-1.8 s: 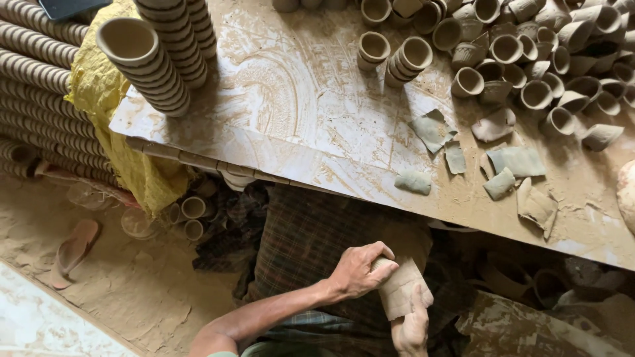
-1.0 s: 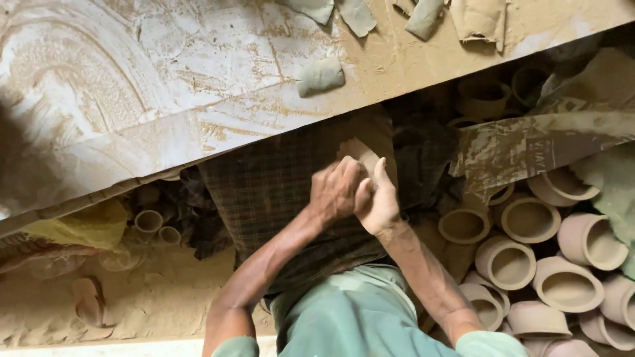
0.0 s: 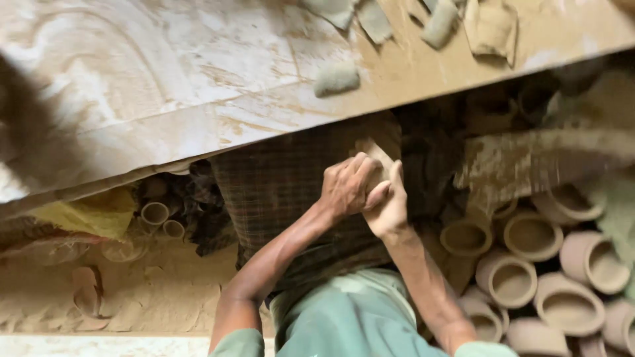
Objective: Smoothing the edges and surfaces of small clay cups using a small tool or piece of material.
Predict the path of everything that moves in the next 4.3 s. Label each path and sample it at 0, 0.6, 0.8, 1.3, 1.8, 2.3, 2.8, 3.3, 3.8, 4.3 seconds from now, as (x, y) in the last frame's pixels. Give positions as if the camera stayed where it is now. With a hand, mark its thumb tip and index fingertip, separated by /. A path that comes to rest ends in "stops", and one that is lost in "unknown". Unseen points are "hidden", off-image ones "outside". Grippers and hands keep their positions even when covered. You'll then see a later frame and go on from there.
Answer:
small ribbed clay cup: (375, 174) hidden hidden hidden hidden hidden hidden (368, 152) (372, 155) (376, 159)
dusty beige sandpaper piece: (377, 157) (381, 165) (385, 155) (377, 175) (353, 143) (356, 139) (399, 156) (406, 159) (386, 146) (406, 146)
left hand: (389, 183)/(375, 167) (379, 160)/(368, 150) (387, 171)/(376, 156) (386, 148)/(387, 149) (364, 140)/(374, 152) (361, 135)/(385, 142) (356, 130)/(362, 134) (357, 128)/(380, 146) (375, 145)/(381, 160) (368, 137)/(383, 148)
right hand: (399, 171)/(380, 192) (398, 157)/(367, 150) (398, 145)/(367, 134) (396, 151)/(367, 113) (352, 178)/(356, 131) (357, 172)/(361, 127) (425, 149)/(404, 137) (397, 182)/(415, 147) (389, 170)/(395, 125) (401, 164)/(411, 127)

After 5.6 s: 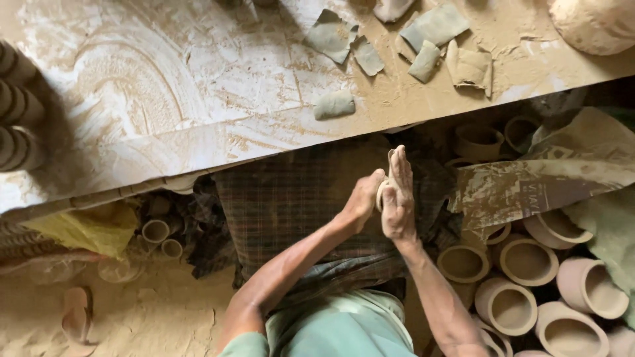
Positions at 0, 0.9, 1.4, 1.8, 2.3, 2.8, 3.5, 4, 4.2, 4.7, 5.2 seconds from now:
small ribbed clay cup: (381, 195) (377, 178) (372, 175) (368, 173) (361, 190) hidden hidden hidden hidden hidden hidden
dusty beige sandpaper piece: (391, 167) hidden hidden hidden (412, 202) (406, 192) (402, 203) (399, 211) (398, 215) (400, 214) hidden
left hand: (379, 172)/(389, 191) (373, 154)/(391, 167) (377, 163)/(391, 173) (362, 157)/(372, 168) (359, 169)/(368, 178) (409, 199)/(397, 189) (415, 191)/(400, 190) (413, 193)/(411, 185) (412, 189)/(408, 183) (415, 189)/(406, 182) (408, 189)/(415, 181)
right hand: (391, 185)/(396, 152) (377, 204)/(387, 166) (364, 205)/(370, 166) (391, 185)/(390, 156) (430, 200)/(422, 192) (423, 210)/(406, 219) (421, 187)/(398, 181) (419, 185)/(398, 179) (421, 184)/(402, 180) (425, 183)/(405, 177) (424, 186)/(400, 180)

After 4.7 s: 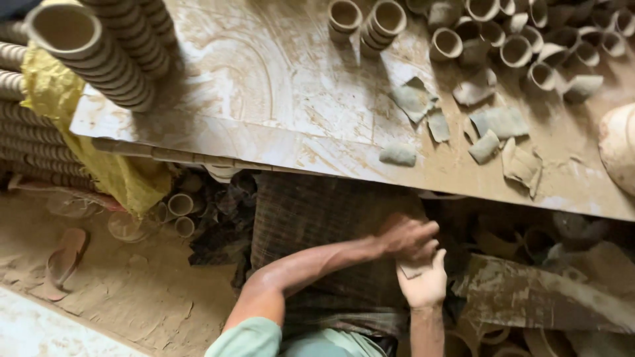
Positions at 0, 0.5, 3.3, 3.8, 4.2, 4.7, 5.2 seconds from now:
dusty beige sandpaper piece: (413, 268) hidden hidden hidden hidden hidden (449, 247)
left hand: (435, 248)/(429, 238) (427, 247)/(436, 241) (352, 246)/(357, 225) unknown

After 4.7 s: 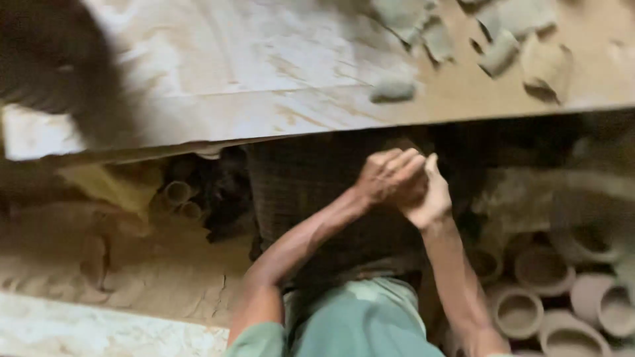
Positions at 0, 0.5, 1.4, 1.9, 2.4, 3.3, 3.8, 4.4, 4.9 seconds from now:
small ribbed clay cup: hidden (373, 155) hidden hidden hidden (390, 155) (393, 151) (393, 152) (396, 161)
dusty beige sandpaper piece: hidden (429, 169) (425, 175) (423, 179) (427, 180) (436, 181) (428, 185) (431, 170) (427, 172)
left hand: (423, 174)/(423, 162) (367, 131)/(379, 141) (394, 139)/(410, 145) (428, 154)/(415, 147) (446, 175)/(441, 161) (386, 129)/(400, 146) (384, 143)/(394, 134) (393, 161)/(393, 139) (394, 160)/(399, 148)
right hand: (435, 156)/(405, 157) (441, 169)/(430, 178) (389, 172)/(402, 130) (449, 165)/(421, 155) (448, 165)/(431, 159) (459, 181)/(446, 168) (438, 186)/(418, 188) (465, 168)/(439, 145) (460, 167)/(431, 150)

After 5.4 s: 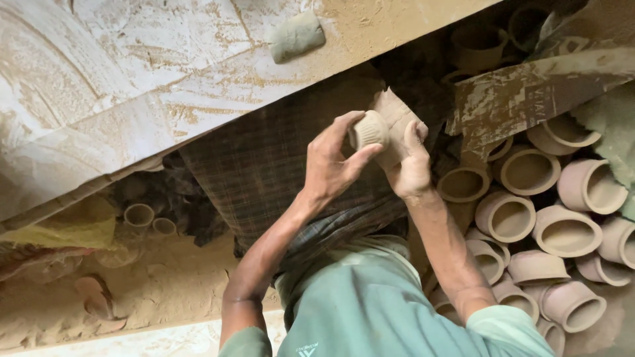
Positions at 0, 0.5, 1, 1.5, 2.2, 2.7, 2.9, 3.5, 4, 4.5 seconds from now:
small ribbed clay cup: (368, 132) (378, 133) (382, 133) (380, 134) (383, 136) (383, 136) (386, 134) (385, 140) (380, 135) (384, 127)
dusty beige sandpaper piece: (397, 121) (400, 122) (394, 117) (392, 116) (406, 121) (405, 131) (404, 122) (409, 129) (399, 130) (409, 114)
left hand: (377, 145)/(359, 112) (389, 153)/(376, 112) (378, 145)/(375, 118) (380, 148)/(373, 121) (381, 164)/(374, 120) (376, 149)/(370, 116) (369, 156)/(381, 126) (380, 162)/(369, 117) (376, 142)/(382, 130) (387, 159)/(382, 122)
right hand: (416, 124)/(384, 114) (429, 117)/(384, 105) (407, 139)/(395, 94) (400, 138)/(383, 98) (405, 131)/(392, 98) (402, 155)/(391, 108) (410, 142)/(392, 103) (405, 154)/(389, 111) (395, 154)/(390, 110) (415, 131)/(400, 93)

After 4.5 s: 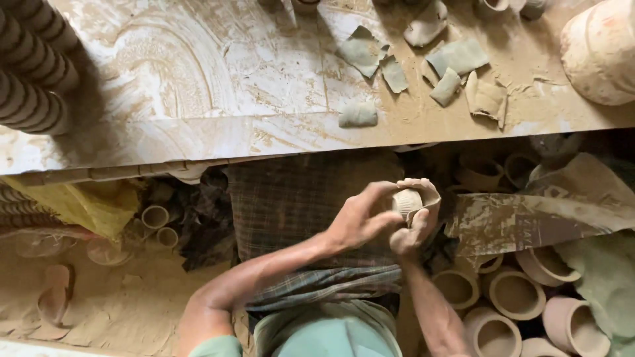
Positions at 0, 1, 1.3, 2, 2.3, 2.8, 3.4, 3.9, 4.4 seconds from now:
left hand: (403, 230)/(404, 200) (406, 207)/(407, 212) (411, 220)/(409, 189) (405, 213)/(404, 196) (400, 226)/(419, 202) (409, 219)/(407, 193) (396, 197)/(403, 204) (411, 226)/(409, 194) (402, 204)/(403, 198)

